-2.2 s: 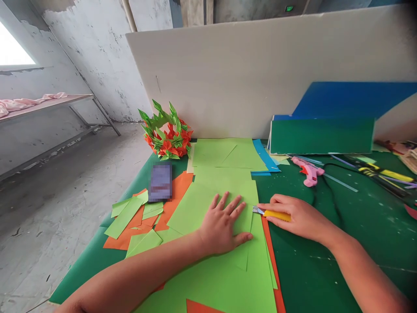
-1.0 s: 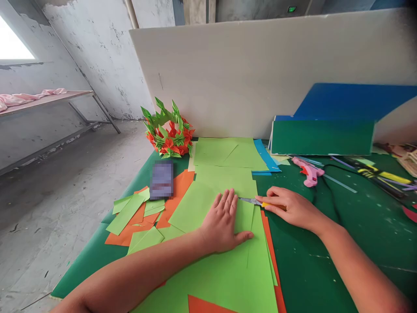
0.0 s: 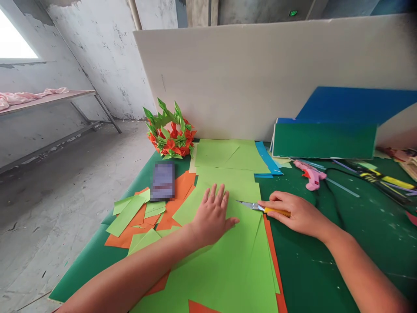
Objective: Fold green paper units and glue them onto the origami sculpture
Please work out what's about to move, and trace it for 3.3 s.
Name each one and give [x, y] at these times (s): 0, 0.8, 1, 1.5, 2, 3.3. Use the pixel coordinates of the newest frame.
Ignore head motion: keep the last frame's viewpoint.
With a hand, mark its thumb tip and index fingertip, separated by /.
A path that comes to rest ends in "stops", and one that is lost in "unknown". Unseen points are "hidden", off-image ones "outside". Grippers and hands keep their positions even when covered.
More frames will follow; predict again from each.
yellow utility knife: [268, 210] [267, 213] [263, 213] [252, 208] [228, 191] [275, 191]
light green paper sheet: [218, 226] [220, 232] [220, 233] [220, 233] [220, 231] [224, 234]
left hand: [241, 221]/[230, 196] [241, 229]/[233, 198] [241, 229]/[234, 198] [241, 229]/[233, 198] [240, 229]/[233, 198] [242, 233]/[233, 197]
right hand: [269, 212]/[257, 202] [267, 213]/[255, 204] [262, 213]/[250, 204] [253, 206]/[243, 197] [233, 190]/[226, 184] [247, 196]/[249, 176]

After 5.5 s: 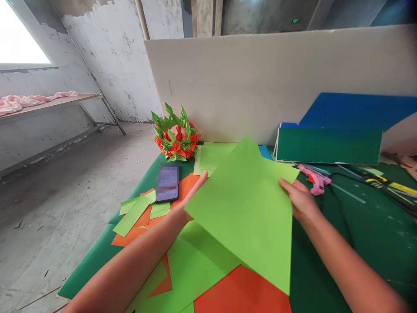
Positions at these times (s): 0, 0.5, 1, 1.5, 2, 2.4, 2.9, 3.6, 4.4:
light green paper sheet: [246, 209] [235, 191] [241, 181] [237, 191] [238, 209] [238, 208] [240, 202] [242, 199] [234, 208]
left hand: [208, 173]/[221, 186] [212, 190]/[214, 183] [206, 176]/[215, 176] [218, 191]/[220, 184] [208, 171]/[223, 181] [226, 191]/[223, 193] [222, 189]/[218, 174] [177, 274]/[179, 221] [223, 193]/[221, 191]
right hand: [278, 179]/[277, 175] [267, 186]/[265, 169] [270, 191]/[261, 189] [267, 187]/[262, 182] [264, 190]/[259, 188] [269, 183]/[265, 173] [252, 194]/[252, 177] [253, 193]/[253, 177] [244, 198]/[244, 177]

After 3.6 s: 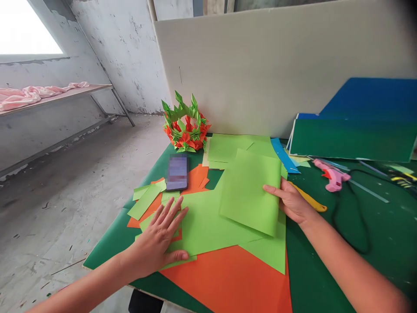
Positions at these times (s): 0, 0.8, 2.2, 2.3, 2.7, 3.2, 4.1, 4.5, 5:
light green paper sheet: [251, 191] [244, 199] [243, 199] [243, 199] [237, 200] [232, 201] stops
left hand: [187, 256]/[189, 209] [234, 184]/[231, 182] [230, 189]/[220, 166] [229, 190]/[222, 166] [225, 188]/[229, 177] [220, 191]/[227, 181] [215, 192]/[215, 190] [214, 194]/[215, 191] [214, 196]/[218, 193]
right hand: [264, 186]/[264, 170] [255, 190]/[255, 169] [251, 190]/[253, 172] [251, 190]/[253, 172] [252, 186]/[263, 164] [236, 215]/[224, 207] stops

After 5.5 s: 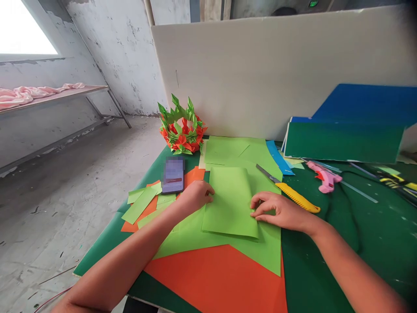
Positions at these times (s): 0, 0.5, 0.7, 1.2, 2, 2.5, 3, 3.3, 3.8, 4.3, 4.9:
yellow utility knife: [290, 191] [290, 191] [290, 191] [290, 191] [290, 191] [290, 191] [290, 191] [287, 187] [289, 190] [281, 210] [282, 204]
light green paper sheet: [230, 202] [230, 201] [231, 202] [230, 203] [231, 202] [233, 202] [230, 199] [233, 189] [229, 193] [226, 193] [225, 211]
left hand: [210, 199]/[214, 195] [210, 198]/[214, 195] [210, 199]/[214, 195] [210, 198]/[214, 196] [210, 197]/[214, 196] [206, 193]/[215, 195] [206, 193]/[213, 194] [216, 192]/[219, 194] [220, 201]/[201, 195] [221, 195]/[211, 198] [239, 200]/[237, 196]
right hand: [255, 217]/[253, 219] [254, 222]/[262, 221] [255, 234]/[265, 230] [251, 194]/[258, 197] [249, 168]/[250, 171] [267, 193]/[262, 197] [288, 194]/[281, 193] [284, 192]/[283, 182] [294, 197]/[282, 184] [289, 213]/[274, 205] [276, 210]/[264, 200]

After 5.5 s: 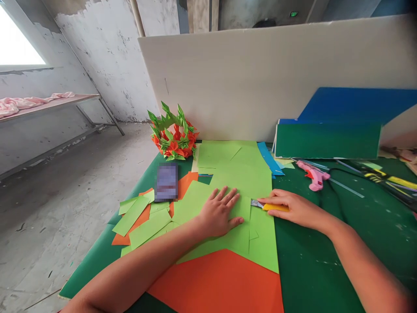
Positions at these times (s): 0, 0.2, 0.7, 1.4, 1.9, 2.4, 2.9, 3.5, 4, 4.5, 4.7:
yellow utility knife: [271, 206] [271, 205] [271, 205] [266, 202] [268, 202] [264, 202] [257, 199] [251, 199] [256, 204] [243, 198] [235, 196]
light green paper sheet: [218, 217] [218, 218] [218, 219] [220, 221] [222, 222] hidden hidden [226, 227] [232, 234] stops
right hand: [268, 210]/[257, 200] [269, 209]/[258, 199] [270, 208]/[259, 199] [268, 203]/[257, 196] [270, 204]/[259, 198] [267, 203]/[256, 197] [259, 200]/[248, 193] [255, 198]/[244, 194] [259, 204]/[248, 199] [244, 197]/[235, 193] [237, 195]/[228, 190]

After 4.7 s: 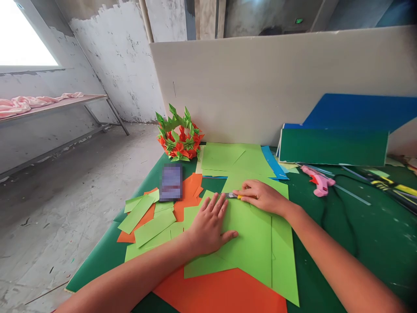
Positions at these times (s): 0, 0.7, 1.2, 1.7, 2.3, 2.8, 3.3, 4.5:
yellow utility knife: [241, 197] [234, 187] [261, 173] [260, 175] [273, 186] [274, 185] [298, 184] [280, 184]
light green paper sheet: [236, 236] [236, 235] [233, 244] [226, 237] [226, 231] hidden hidden [229, 243]
light green paper sheet: [277, 233] [277, 233] [277, 233] [277, 233] [277, 233] [256, 213] [261, 207] [240, 204]
left hand: [239, 235]/[230, 202] [239, 235]/[230, 202] [238, 247]/[234, 199] [232, 234]/[231, 199] [234, 244]/[230, 200] unknown
right hand: [242, 197]/[232, 192] [235, 188]/[227, 182] [260, 174]/[259, 170] [258, 176]/[258, 172] [263, 190]/[270, 186] [269, 187]/[271, 180] [282, 176]/[286, 174] [263, 190]/[273, 189]

